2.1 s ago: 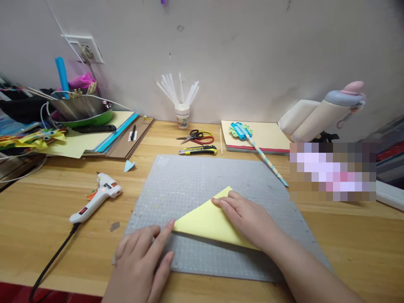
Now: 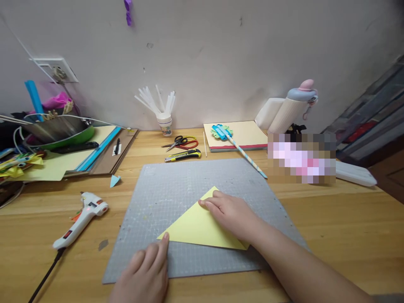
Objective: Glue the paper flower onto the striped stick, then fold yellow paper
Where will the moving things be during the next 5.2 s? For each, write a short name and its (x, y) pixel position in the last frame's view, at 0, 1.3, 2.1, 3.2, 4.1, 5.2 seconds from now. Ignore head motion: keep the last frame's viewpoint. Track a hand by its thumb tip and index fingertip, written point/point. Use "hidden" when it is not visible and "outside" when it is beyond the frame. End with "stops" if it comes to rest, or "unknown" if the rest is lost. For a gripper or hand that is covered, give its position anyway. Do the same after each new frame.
yellow paper sheet: (201, 226) (191, 231) (193, 225) (195, 229) (190, 219) (195, 221)
left hand: (160, 271)/(167, 252) (164, 258)/(170, 234) (168, 240)/(178, 228) (178, 264)/(180, 238) (173, 250)/(178, 236) (180, 242)/(187, 223)
right hand: (206, 200)/(206, 213) (217, 228)/(202, 222) (223, 222)/(220, 222) (220, 232)/(200, 217) (198, 209)/(196, 205) (195, 202)/(198, 206)

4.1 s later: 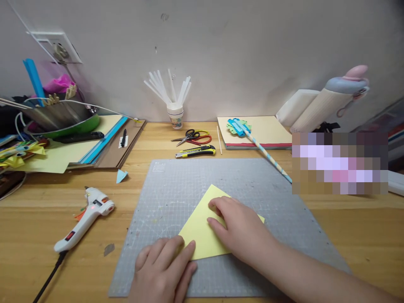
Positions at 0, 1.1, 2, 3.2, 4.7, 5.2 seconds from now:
yellow paper sheet: (207, 227) (213, 230) (216, 234) (220, 222) (208, 226) (206, 230)
left hand: (188, 264)/(194, 247) (195, 254)/(203, 231) (193, 254)/(202, 231) (171, 242)/(191, 218) unknown
right hand: (216, 217)/(212, 211) (211, 206)/(215, 212) (210, 205)/(214, 210) (274, 302)/(247, 267) (236, 265)/(220, 233) (235, 266)/(221, 234)

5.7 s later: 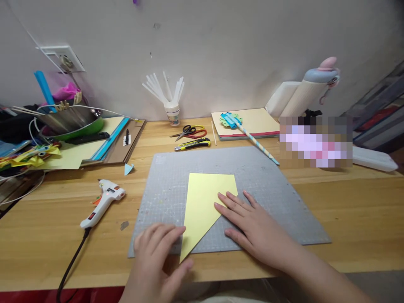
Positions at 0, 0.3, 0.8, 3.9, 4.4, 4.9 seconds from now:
yellow paper sheet: (205, 202) (204, 202) (219, 203) (218, 234) (213, 235) (208, 210)
left hand: (187, 257)/(183, 230) (179, 255)/(185, 249) (185, 239)/(189, 240) (193, 251)/(200, 240) (190, 235)/(196, 229) (192, 223)/(191, 227)
right hand: (227, 229)/(215, 206) (226, 228)/(213, 206) (234, 220)/(219, 213) (245, 233)/(227, 229) (247, 229)/(240, 222) (241, 213)/(242, 218)

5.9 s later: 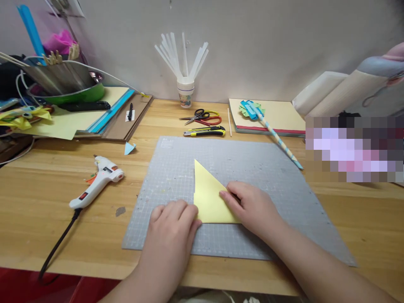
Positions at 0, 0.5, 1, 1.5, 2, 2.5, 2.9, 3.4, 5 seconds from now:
yellow paper sheet: (211, 200) (210, 201) (209, 202) (210, 201) (219, 201) (219, 201) (220, 201) (219, 200) (223, 217)
left hand: (195, 220)/(196, 222) (192, 236)/(203, 221) (192, 236)/(202, 221) (194, 237)/(203, 223) (196, 240)/(203, 223) (198, 238)/(204, 223) (197, 238)/(204, 224) (209, 222)/(212, 213) (168, 214)/(176, 216)
right hand: (224, 192)/(233, 204) (223, 191)/(232, 202) (223, 192)/(232, 203) (222, 192)/(233, 202) (208, 249)/(202, 219) (228, 248)/(220, 219) (280, 242)/(262, 226) (243, 223)/(235, 211) (306, 196)/(301, 203)

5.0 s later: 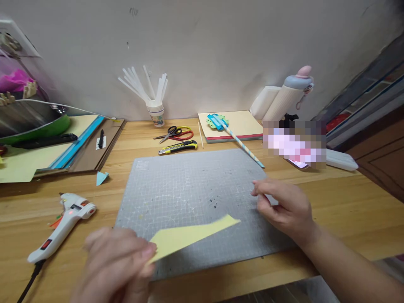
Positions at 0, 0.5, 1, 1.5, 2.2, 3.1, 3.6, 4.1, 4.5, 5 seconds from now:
yellow paper sheet: (186, 235) (190, 238) (199, 236) (216, 195) (192, 209) (188, 187) (191, 186) (191, 186) (193, 188) (188, 186)
left hand: (133, 246)/(139, 247) (187, 206)/(186, 211) (186, 212)/(185, 215) (178, 199)/(177, 199) (186, 195)/(185, 197) (175, 208)/(180, 212) (178, 200)/(193, 197) (178, 200)/(192, 196) (176, 198)/(192, 196) (188, 203)/(187, 198)
right hand: (258, 196)/(255, 203) (200, 195)/(204, 200) (205, 193)/(208, 199) (227, 166)/(229, 171) (212, 184)/(208, 179) (218, 196)/(213, 200) (211, 187)/(209, 172) (196, 216)/(189, 208) (227, 197)/(226, 204) (205, 207)/(196, 193)

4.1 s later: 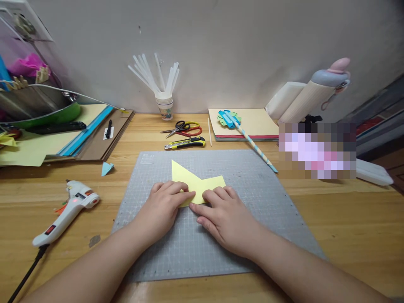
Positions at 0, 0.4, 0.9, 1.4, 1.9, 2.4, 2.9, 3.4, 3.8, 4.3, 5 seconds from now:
yellow paper sheet: (196, 186) (198, 188) (193, 186) (190, 187) (182, 188) (196, 196) (208, 187) (194, 241) (201, 256) (166, 205) (203, 215)
left hand: (181, 199)/(196, 197) (179, 197)/(196, 197) (191, 204)/(191, 198) (190, 206)/(196, 200) (195, 217)/(198, 217) (182, 210)/(181, 218) (156, 183)/(161, 183) (198, 212)/(191, 218) (207, 225)/(200, 237) (166, 179)/(159, 185) (179, 186)/(199, 200)
right hand: (199, 218)/(192, 209) (234, 202)/(232, 208) (209, 209)/(200, 194) (215, 201)/(207, 199) (208, 216)/(202, 215) (232, 205)/(218, 204) (249, 175)/(245, 176) (211, 213)/(210, 217) (214, 230)/(215, 230) (233, 200)/(234, 199) (213, 210)/(205, 214)

